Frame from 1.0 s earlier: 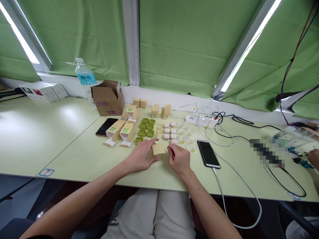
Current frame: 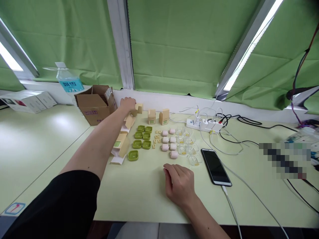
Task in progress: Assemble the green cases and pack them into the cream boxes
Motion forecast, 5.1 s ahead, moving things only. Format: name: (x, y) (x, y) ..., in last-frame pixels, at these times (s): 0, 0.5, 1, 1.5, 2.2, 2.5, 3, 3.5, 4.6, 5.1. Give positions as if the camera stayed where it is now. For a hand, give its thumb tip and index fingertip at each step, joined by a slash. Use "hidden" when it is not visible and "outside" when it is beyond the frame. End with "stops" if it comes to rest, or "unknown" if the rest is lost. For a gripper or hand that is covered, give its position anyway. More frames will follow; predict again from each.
green case base: (133, 155) (133, 155) (133, 155) (134, 155) (147, 135) (148, 135) (151, 141) (156, 143) (161, 151) (161, 151)
small gold ring handle: hidden hidden hidden hidden hidden (156, 140) (166, 144) (167, 144) hidden hidden
left hand: (137, 114)/(135, 106) (134, 113)/(130, 104) (148, 131)/(151, 126) (134, 163)/(137, 152) (152, 143)/(148, 127) (151, 143)/(147, 128) (150, 144)/(153, 130) (154, 145)/(157, 135) (161, 155)/(165, 143) (161, 155)/(164, 143)
right hand: (168, 170)/(164, 171) (166, 171)/(162, 170) (168, 167)/(167, 171) (165, 167)/(166, 170) (158, 152)/(156, 152) (155, 147)/(154, 148) (167, 143)/(170, 142) (166, 146)/(169, 142) (166, 150)/(161, 149) (165, 150)/(159, 150)

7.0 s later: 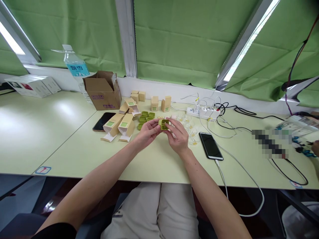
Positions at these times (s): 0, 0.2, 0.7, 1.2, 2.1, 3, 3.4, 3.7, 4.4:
green case base: (164, 124) (164, 124) (165, 125) (165, 124) (157, 117) (159, 120) (163, 123) (163, 124) (158, 122)
small gold ring handle: (160, 123) (160, 123) (160, 123) (161, 123) hidden (154, 119) (158, 121) (158, 123) hidden
pink makeup sponge: hidden hidden hidden hidden (168, 129) (170, 121) (168, 125) (168, 125) (161, 123)
left hand: (161, 126)/(163, 120) (161, 126)/(163, 121) (162, 127)/(163, 122) (162, 127)/(162, 124) (156, 119)/(156, 115) (159, 122)/(157, 114) (164, 125)/(163, 117) (165, 126)/(165, 119) (167, 128)/(164, 118)
right hand: (166, 130)/(163, 124) (166, 129)/(162, 123) (165, 130)/(159, 126) (164, 129)/(158, 128) (176, 123)/(174, 119) (169, 122)/(171, 120) (167, 123)/(166, 123) (168, 123)/(167, 123) (165, 127)/(166, 121)

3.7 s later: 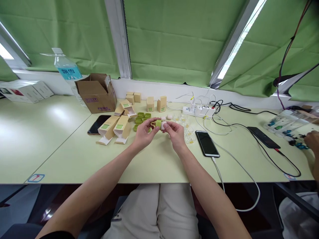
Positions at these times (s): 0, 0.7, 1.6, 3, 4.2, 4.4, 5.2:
pink makeup sponge: (163, 125) (157, 124) (158, 127) (159, 125) (159, 121) (161, 124) (165, 128)
clear plastic case cover: (189, 140) (189, 140) (189, 140) (189, 140) (167, 122) (165, 127) (166, 129)
left hand: (160, 126)/(160, 119) (162, 128)/(159, 118) (161, 128)/(162, 120) (157, 127)/(161, 119) (157, 126)/(155, 114) (158, 128)/(159, 116) (159, 131)/(163, 119)
right hand: (163, 123)/(162, 124) (160, 128)/(161, 121) (161, 131)/(154, 123) (159, 127)/(164, 115) (165, 125)/(165, 118) (163, 127)/(162, 119) (162, 127)/(161, 120)

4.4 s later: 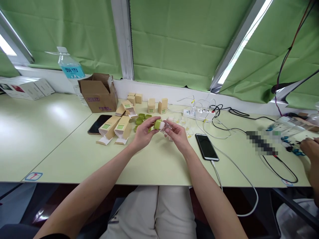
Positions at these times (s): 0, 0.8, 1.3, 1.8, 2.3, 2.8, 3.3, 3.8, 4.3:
green case base: (158, 125) (161, 128) (164, 126) (160, 129) (154, 137) (156, 137) (155, 138) (154, 138) (164, 128)
clear plastic case cover: (166, 129) (167, 131) (168, 129) (162, 133) (155, 142) (155, 142) (155, 143) (155, 143) (157, 127)
cream cardboard box: (152, 106) (152, 106) (152, 106) (152, 106) (151, 105) (146, 115) (142, 143) (144, 143) (141, 144)
left hand: (159, 130)/(160, 118) (159, 132)/(164, 120) (159, 134)/(165, 122) (153, 110)/(147, 99) (157, 107)/(151, 100) (145, 119)/(145, 107) (133, 145)/(146, 131) (140, 144)/(145, 142) (136, 144)/(139, 136)
right hand: (164, 129)/(163, 121) (163, 129)/(162, 122) (163, 128)/(164, 122) (156, 134)/(159, 125) (153, 143)/(154, 135) (156, 142)/(156, 130) (154, 144)/(147, 138) (156, 139)/(154, 131) (160, 134)/(161, 124)

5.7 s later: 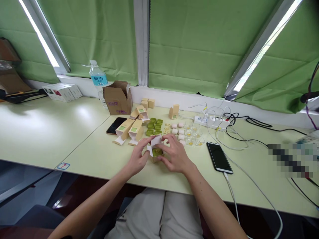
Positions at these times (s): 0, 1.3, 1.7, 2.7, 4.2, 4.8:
cream cardboard box: (156, 152) (158, 154) (157, 154) (159, 105) stops
left hand: (148, 150)/(156, 137) (152, 153)/(154, 152) (152, 155)/(153, 156) (161, 106)/(160, 102) (166, 113)/(163, 107) (165, 116)/(167, 114)
right hand: (158, 155)/(156, 147) (161, 153)/(161, 153) (161, 153)/(160, 156) (174, 146)/(170, 141) (168, 149)/(166, 145) (161, 151)/(164, 156)

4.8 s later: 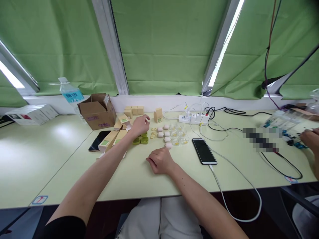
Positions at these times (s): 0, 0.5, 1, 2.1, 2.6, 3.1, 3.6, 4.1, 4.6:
green case base: (136, 141) (137, 140) (137, 140) (145, 133) (150, 136) (151, 138) (154, 140) (152, 138) (153, 136)
small gold ring handle: hidden hidden hidden (155, 135) (156, 136) (156, 139) (152, 138) (149, 138) (149, 136)
left hand: (148, 123)/(150, 120) (144, 140)/(145, 134) (143, 144)/(144, 139) (147, 138)/(144, 130) (149, 139)/(152, 129) (149, 139)/(154, 131) (152, 141)/(157, 136) (149, 139)/(154, 135) (147, 135)/(152, 135)
right hand: (148, 159)/(153, 162) (149, 158)/(154, 162) (154, 150)/(156, 154) (156, 133)/(157, 134) (156, 136)/(156, 134) (156, 138)/(154, 138) (155, 139)/(153, 140) (155, 141)/(152, 138) (152, 142)/(158, 133)

